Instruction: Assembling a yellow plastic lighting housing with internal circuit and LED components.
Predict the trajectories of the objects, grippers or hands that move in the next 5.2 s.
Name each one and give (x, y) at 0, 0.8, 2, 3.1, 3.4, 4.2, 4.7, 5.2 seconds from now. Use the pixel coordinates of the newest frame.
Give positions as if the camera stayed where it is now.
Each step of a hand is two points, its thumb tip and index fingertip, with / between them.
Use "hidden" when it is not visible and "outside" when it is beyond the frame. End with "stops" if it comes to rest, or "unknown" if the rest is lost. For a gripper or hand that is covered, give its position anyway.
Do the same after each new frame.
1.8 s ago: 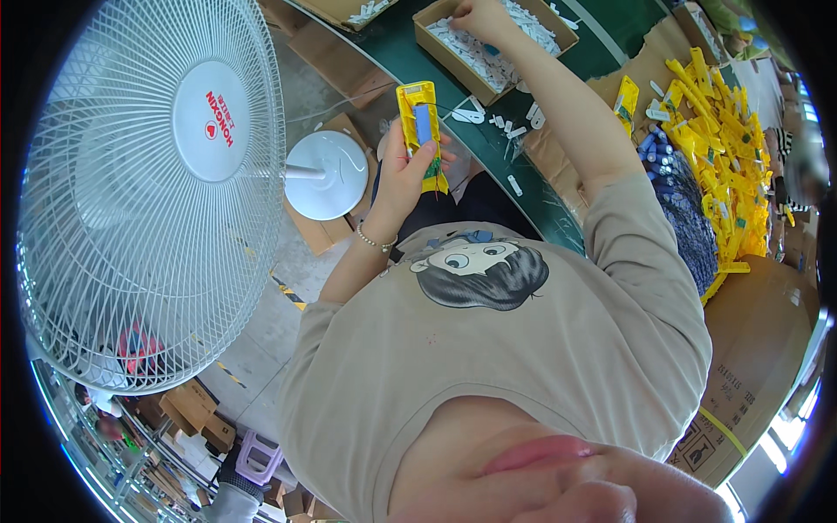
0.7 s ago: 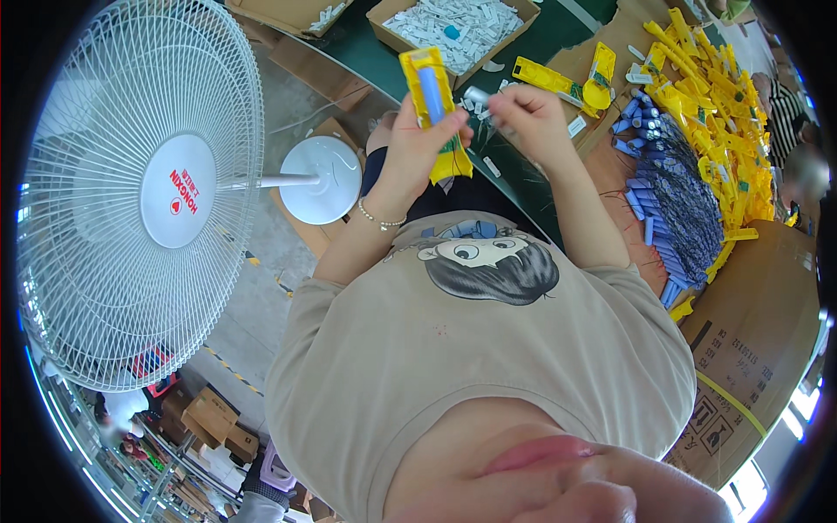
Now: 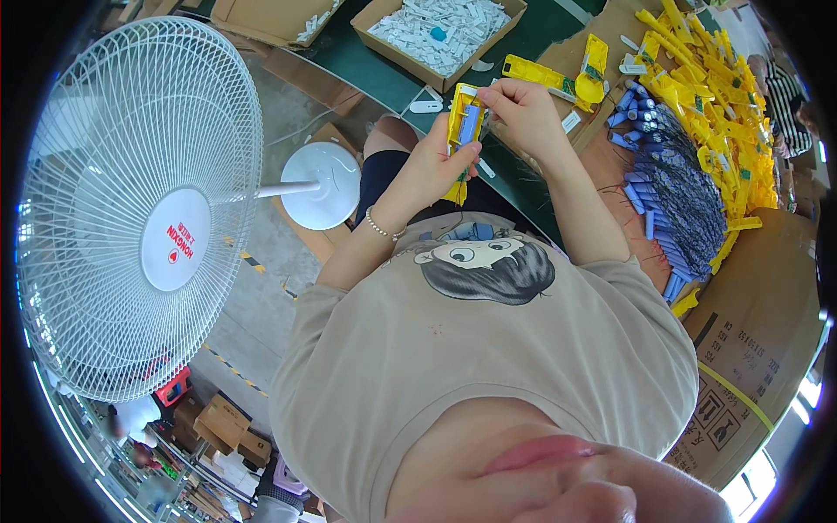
yellow plastic housing: (544, 77) (544, 77) (481, 49) (483, 102) (493, 108) (485, 161) (488, 205) (482, 135)
white wired LED module: hidden hidden hidden (524, 75) (525, 83) (503, 115) (486, 158) hidden
left hand: (477, 148)/(473, 127) (445, 133)/(436, 94) (491, 91)/(493, 45) (476, 122)/(488, 92) (486, 130)/(498, 103) (488, 143)/(485, 97) (492, 180)/(512, 123) (491, 171)/(483, 102)
right hand: (481, 96)/(484, 107) outside (496, 105)/(517, 40) (541, 92)/(529, 113) (539, 91)/(529, 112) (525, 123)/(501, 97) (509, 157)/(476, 144) (503, 110)/(490, 88)

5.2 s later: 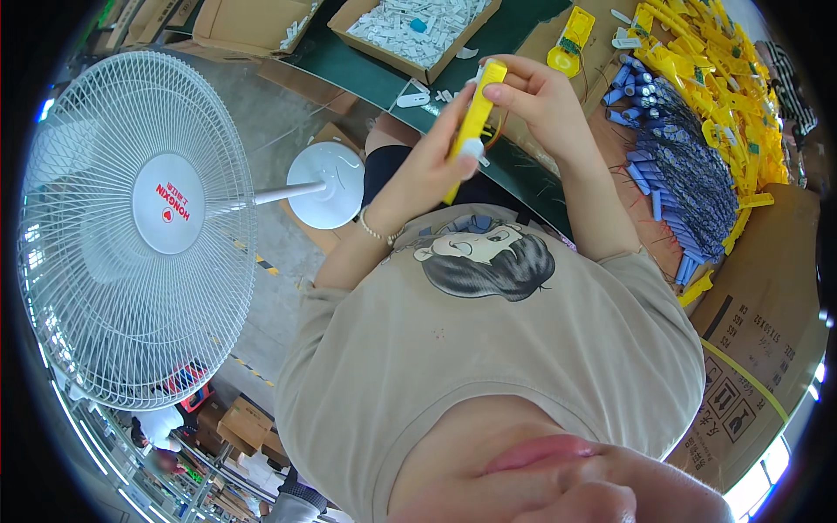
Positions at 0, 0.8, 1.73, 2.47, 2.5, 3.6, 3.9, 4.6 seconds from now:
yellow plastic housing: (475, 124) (462, 101) (473, 118) (473, 112) (472, 112) (466, 107) (469, 115) (413, 146)
blue cylindrical battery: hidden hidden hidden (488, 109) (487, 109) (485, 108) (481, 114) (411, 134)
left hand: (482, 161)/(470, 91) (470, 125)/(463, 92) (478, 139)/(486, 117) (482, 143)/(474, 109) (482, 142)/(474, 109) (474, 140)/(465, 103) (477, 144)/(467, 110) (424, 155)/(425, 130)
right hand: (487, 98)/(474, 76) (475, 142)/(486, 142) (621, 124)/(621, 116) (487, 106)/(493, 89) (487, 106)/(492, 88) (486, 117)/(494, 85) (486, 114)/(486, 87) (415, 116)/(411, 94)

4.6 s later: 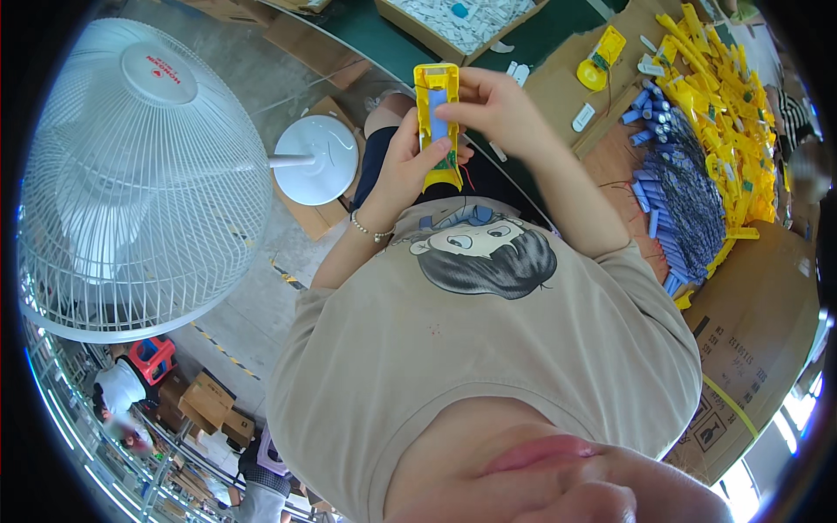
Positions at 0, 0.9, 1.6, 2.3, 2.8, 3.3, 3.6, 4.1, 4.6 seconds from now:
yellow plastic housing: (438, 126) (412, 108) (402, 108) (466, 127) outside hidden hidden hidden hidden
yellow plastic housing: (600, 58) (600, 58) (600, 58) (600, 58) (600, 58) (600, 58) (604, 56) (608, 64) (500, 19)
blue cylindrical battery: (438, 114) (413, 97) (403, 97) (474, 114) outside hidden hidden hidden hidden
small white plastic clip: hidden hidden (485, 19) (485, 77) hidden hidden hidden hidden hidden
left hand: (449, 137)/(451, 112) (426, 120)/(421, 93) (420, 120)/(411, 93) (478, 142)/(480, 117) (403, 81)/(429, 68) (400, 97)/(415, 83) (441, 110)/(455, 89) (551, 117)/(557, 51) (469, 67)/(474, 16)
right hand: (449, 96)/(446, 74) outside (492, 25)/(485, 11) (498, 86)/(490, 69) outside outside/(615, 3) (591, 46)/(610, 59) (546, 80)/(592, 42) (496, 165)/(499, 102)

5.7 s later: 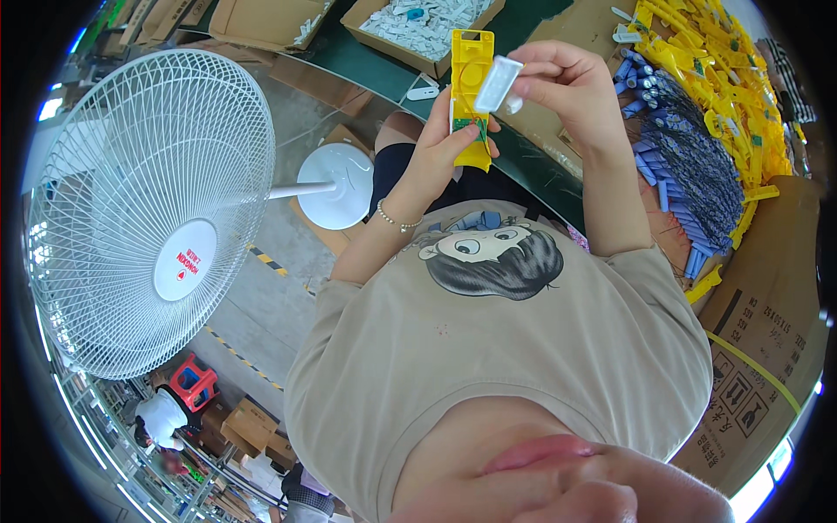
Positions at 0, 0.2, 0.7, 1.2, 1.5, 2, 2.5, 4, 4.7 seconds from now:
yellow plastic housing: (471, 99) (473, 101) (470, 102) (484, 113) (486, 119) (472, 111) (461, 93) (477, 140) (468, 95)
white wired LED module: (497, 84) (484, 70) (490, 67) (515, 90) (504, 62) (496, 61) (490, 70) (470, 103) hidden
left hand: (478, 128)/(476, 86) (480, 131)/(475, 87) (476, 131)/(471, 90) (483, 137)/(488, 103) (486, 140)/(492, 108) (477, 136)/(479, 105) (468, 131)/(452, 90) (464, 127)/(461, 104) (489, 139)/(460, 79)
right hand: (518, 83)/(509, 61) (501, 76)/(506, 62) (504, 85)/(518, 90) (519, 119)/(548, 112) (505, 67)/(529, 84) (498, 65)/(496, 48) (502, 63)/(497, 61) (484, 114)/(466, 86) (472, 97)/(481, 69)

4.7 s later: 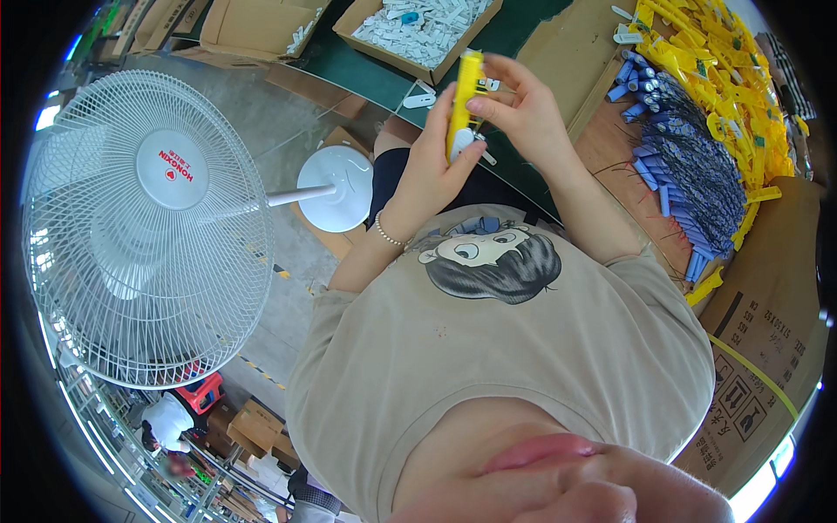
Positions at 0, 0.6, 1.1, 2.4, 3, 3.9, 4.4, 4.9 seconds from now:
yellow plastic housing: (464, 107) (454, 105) (453, 110) (463, 116) (425, 141) (384, 128) (411, 130) (377, 137)
blue cylindrical battery: hidden hidden hidden (476, 119) (424, 129) (382, 116) (410, 117) (376, 124)
left hand: (487, 150)/(456, 88) (468, 123)/(448, 86) (453, 124)/(452, 98) (471, 148)/(461, 108) (436, 146)/(432, 127) (398, 129)/(393, 114) (425, 130)/(419, 115) (399, 138)/(388, 123)
right hand: (469, 106)/(478, 76) (470, 139)/(483, 142) (627, 103)/(624, 85) (484, 113)/(482, 98) (433, 107)/(431, 71) (443, 52)/(431, 43) outside outside

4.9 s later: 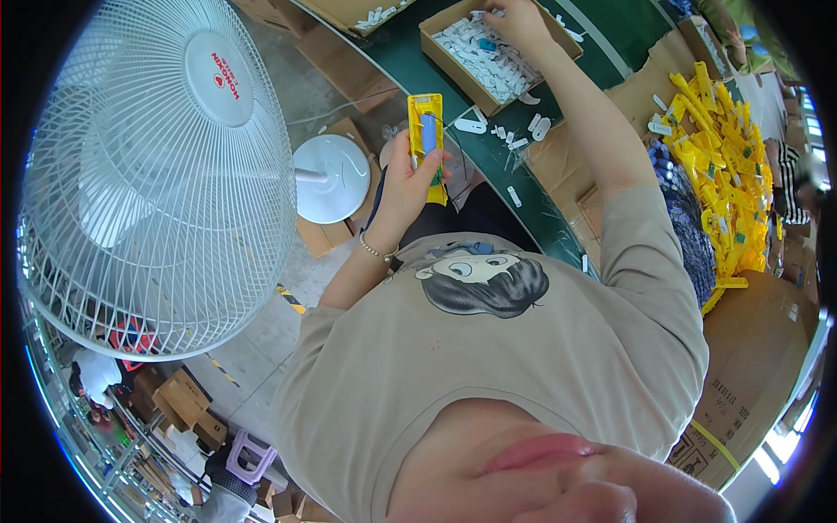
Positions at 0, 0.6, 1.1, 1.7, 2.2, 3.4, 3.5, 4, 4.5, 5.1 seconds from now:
yellow plastic housing: (428, 146) (465, 103) (488, 131) (506, 154) (498, 162) (613, 2) (613, 2) hidden hidden hidden
yellow plastic housing: hidden hidden hidden hidden hidden (627, 75) (619, 58) (592, 84) (504, 42) (474, 73)
blue cylindrical battery: (429, 133) (454, 79) (491, 112) (516, 143) (511, 147) (611, 3) (611, 3) hidden hidden hidden
white wired LED module: hidden hidden hidden hidden hidden (622, 114) (619, 112) (564, 217) hidden hidden
small white plastic clip: hidden (506, 126) (543, 108) (530, 110) (524, 116) hidden hidden hidden hidden hidden
left hand: (443, 154)/(434, 135) (494, 112)/(484, 91) (508, 136)/(501, 123) (515, 172)/(514, 147) (505, 172)/(514, 155) (475, 156)/(483, 134) (481, 155)/(488, 127) (579, 145)/(584, 89) (528, 99)/(500, 40) (485, 86)/(474, 56)
right hand: (490, 17)/(494, 12) (515, 145)/(514, 126) (546, 121)/(541, 108) (539, 119)/(544, 116) (533, 119)/(523, 112) (624, 69)/(633, 76) (613, 56)/(624, 58) (572, 157)/(603, 96) (567, 171)/(561, 146) (556, 184)/(565, 132)

